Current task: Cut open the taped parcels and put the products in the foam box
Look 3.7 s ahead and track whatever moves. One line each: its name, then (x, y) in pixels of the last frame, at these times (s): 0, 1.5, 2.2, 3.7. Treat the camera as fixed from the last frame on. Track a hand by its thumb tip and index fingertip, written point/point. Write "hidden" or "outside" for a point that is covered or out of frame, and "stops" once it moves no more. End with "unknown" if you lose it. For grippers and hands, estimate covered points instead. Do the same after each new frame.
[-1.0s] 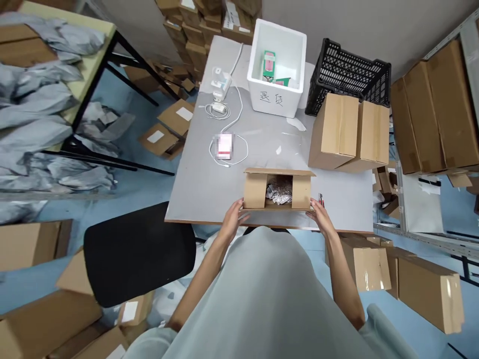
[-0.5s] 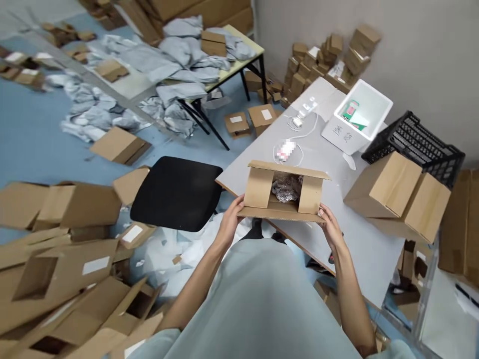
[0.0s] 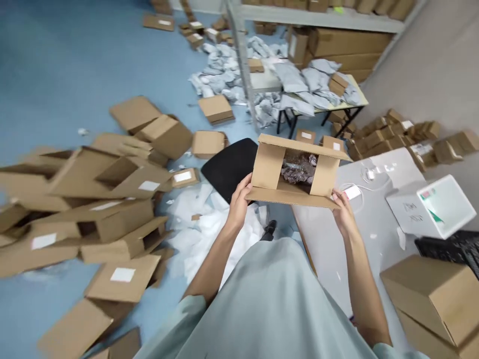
taped cardboard parcel with white label: (458, 334) (458, 334) (456, 324) (426, 344)
right hand: (332, 195)/(330, 190) (378, 325)/(370, 318) (437, 322)/outside outside

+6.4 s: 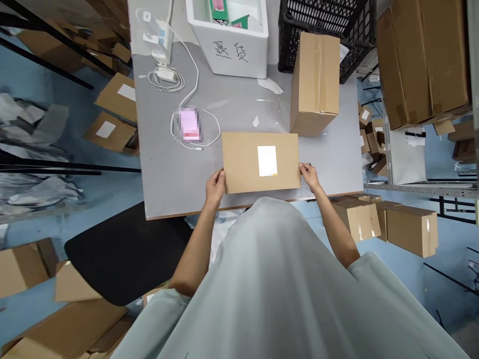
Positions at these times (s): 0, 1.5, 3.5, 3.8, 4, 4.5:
taped cardboard parcel with white label: (261, 162) (259, 161) (258, 162) (262, 160) (268, 158) (262, 147)
left hand: (224, 171)/(224, 168) (220, 160)/(218, 163) (219, 173)/(231, 178) (229, 169)/(237, 174) (234, 165)/(239, 171) (246, 164)/(240, 152)
right hand: (298, 162)/(295, 168) (300, 152)/(300, 155) (294, 169)/(290, 169) (298, 168)/(294, 172) (302, 166)/(303, 162) (287, 164)/(286, 146)

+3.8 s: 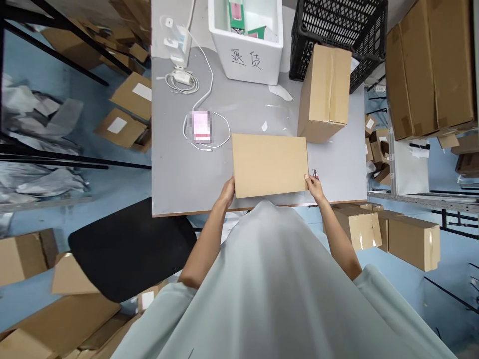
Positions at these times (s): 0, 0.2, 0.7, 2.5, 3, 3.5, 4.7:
taped cardboard parcel with white label: (270, 165) (277, 163) (274, 153) (261, 165) (270, 168) stops
taped cardboard parcel with white label: (326, 92) (326, 92) (326, 92) (326, 92) (326, 92) (326, 92) (338, 89)
left hand: (237, 172)/(244, 177) (243, 168)/(247, 173) (257, 169)/(250, 156) (233, 176)/(227, 170) (241, 176)/(235, 169) (279, 140)/(273, 128) (313, 118)/(314, 109)
right hand: (305, 174)/(299, 177) (309, 172)/(310, 168) (297, 171)/(296, 153) unknown

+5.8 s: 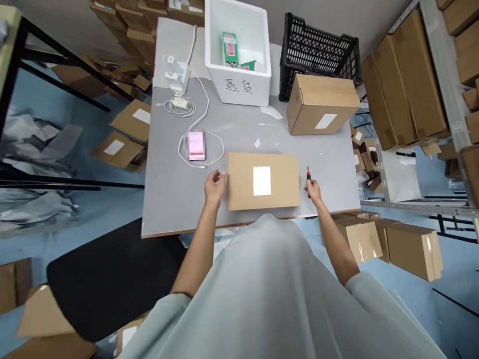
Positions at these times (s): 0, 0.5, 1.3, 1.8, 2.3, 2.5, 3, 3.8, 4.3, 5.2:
taped cardboard parcel with white label: (263, 181) (263, 183) (271, 180) (271, 180) (271, 182) (273, 184) (274, 185) (272, 186) (268, 185) (270, 179)
red and black utility knife: (308, 182) (310, 175) (327, 178) (259, 179) (241, 179) (238, 181) (238, 185) (250, 183) (309, 181) (318, 187)
left hand: (224, 173)/(222, 171) (226, 166)/(230, 168) (225, 188)/(224, 189) (224, 186)/(226, 187) (233, 191)/(234, 172) (236, 195)/(240, 176) (236, 196)/(241, 177) (235, 195)/(238, 176) (240, 193)/(234, 175) (253, 185)/(244, 169)
right hand: (305, 180)/(306, 184) (309, 169)/(305, 174) (329, 174)/(322, 178) (262, 185)/(265, 176) (255, 180)/(245, 177) (253, 182)/(243, 179) (252, 187)/(243, 183) (256, 187)/(252, 187) (314, 181)/(303, 180) (312, 179)/(313, 187)

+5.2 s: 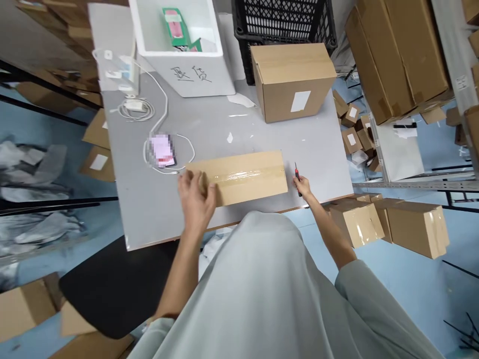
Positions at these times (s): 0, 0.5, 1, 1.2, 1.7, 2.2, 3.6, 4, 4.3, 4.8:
taped cardboard parcel with white label: (237, 179) (217, 179) (266, 173) (255, 176) (250, 178) (249, 180) (249, 181) (237, 180) stops
red and black utility knife: (298, 179) (300, 171) (303, 160) (290, 163) (238, 196) (212, 201) (238, 202) (305, 181) (298, 179) (289, 170)
left hand: (216, 188)/(203, 171) (177, 186)/(162, 177) (228, 185)/(230, 175) (208, 177)/(210, 165) (198, 174)/(200, 160) (198, 175)/(203, 163) (197, 175)/(199, 161) (262, 177)/(267, 164) (277, 173)/(282, 165) (277, 173)/(281, 165)

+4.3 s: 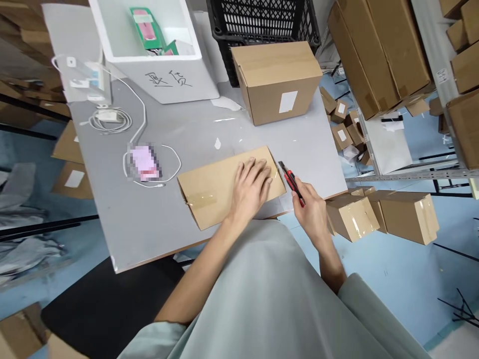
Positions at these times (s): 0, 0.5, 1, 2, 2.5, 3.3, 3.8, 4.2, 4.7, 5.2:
taped cardboard parcel with white label: (231, 186) (231, 186) (231, 187) (212, 194) (219, 193) (230, 185) (233, 192) (233, 191) stops
red and black utility knife: (292, 183) (282, 175) (286, 185) (287, 173) (279, 167) (242, 175) (211, 198) (210, 197) (208, 197) (202, 197)
left hand: (270, 179)/(275, 169) (270, 179)/(274, 170) (271, 180)/(275, 170) (168, 197)/(144, 185) (160, 206)/(166, 199) (199, 206)/(189, 183) (205, 214)/(198, 189) stops
right hand: (296, 192)/(291, 176) (286, 192)/(278, 173) (290, 203)/(281, 185) (277, 173)/(286, 178) (266, 174)/(278, 179) (238, 187)/(249, 175) (212, 203)/(217, 193) (212, 200)/(218, 192) (210, 199)/(218, 192) (207, 197)/(213, 194)

